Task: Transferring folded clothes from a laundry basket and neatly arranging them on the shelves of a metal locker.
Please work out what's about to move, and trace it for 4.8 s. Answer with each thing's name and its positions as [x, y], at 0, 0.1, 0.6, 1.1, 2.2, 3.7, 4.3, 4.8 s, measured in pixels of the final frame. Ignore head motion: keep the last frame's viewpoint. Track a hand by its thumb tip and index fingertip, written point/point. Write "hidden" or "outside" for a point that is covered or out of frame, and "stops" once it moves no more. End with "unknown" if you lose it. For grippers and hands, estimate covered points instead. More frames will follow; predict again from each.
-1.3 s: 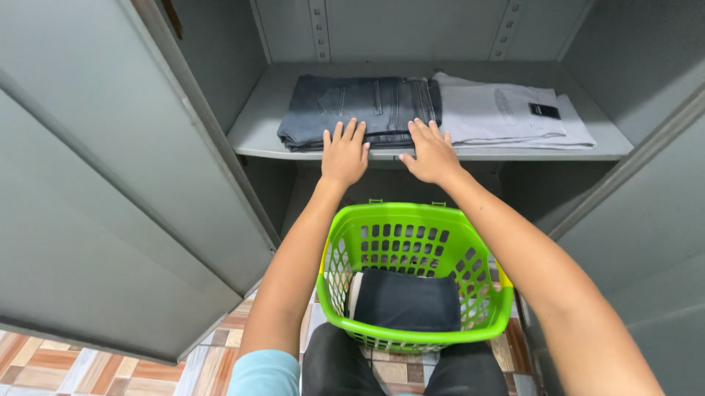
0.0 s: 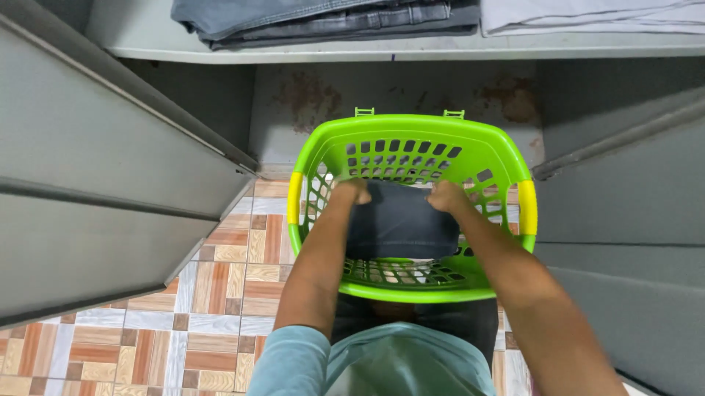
folded dark gray trousers: [401, 220] [400, 215] [391, 205] [392, 205] [383, 206] [421, 245] [434, 276] [399, 202]
left hand: [367, 198]/[359, 196] [361, 200]/[354, 198] [355, 202]/[343, 196] [359, 201]/[353, 192] [350, 200]/[345, 194] [355, 217]/[349, 197] [324, 219]/[315, 188] [214, 67]/[177, 8]
right hand: [431, 200]/[433, 199] [431, 200]/[433, 197] [425, 197]/[444, 186] [408, 187]/[419, 194] [407, 204]/[419, 201] [477, 249]/[492, 220] [520, 210]/[535, 176] [556, 67]/[569, 23]

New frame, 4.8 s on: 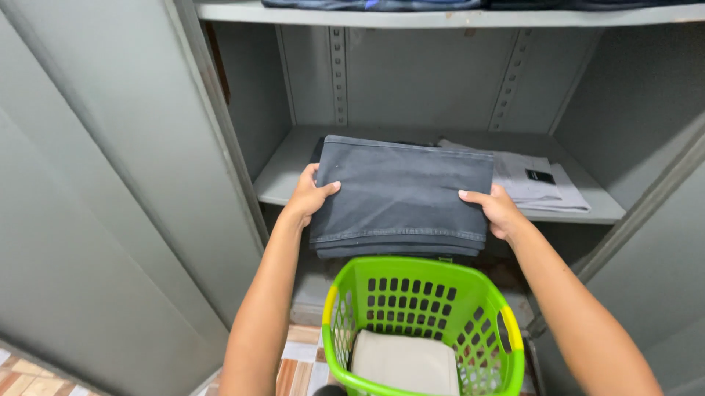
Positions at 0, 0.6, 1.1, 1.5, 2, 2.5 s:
folded dark gray trousers: [402, 196] [384, 129] [379, 150] stops
left hand: [339, 185]/[331, 169] [329, 110]/[317, 104] [329, 136]/[317, 142] [321, 147]/[309, 160] [384, 145]/[377, 133] [357, 147]/[343, 138]
right hand: [459, 194]/[463, 185] [438, 121]/[448, 124] [428, 136]/[432, 148] [430, 143]/[444, 139] [383, 141]/[393, 129] [390, 149]/[399, 133]

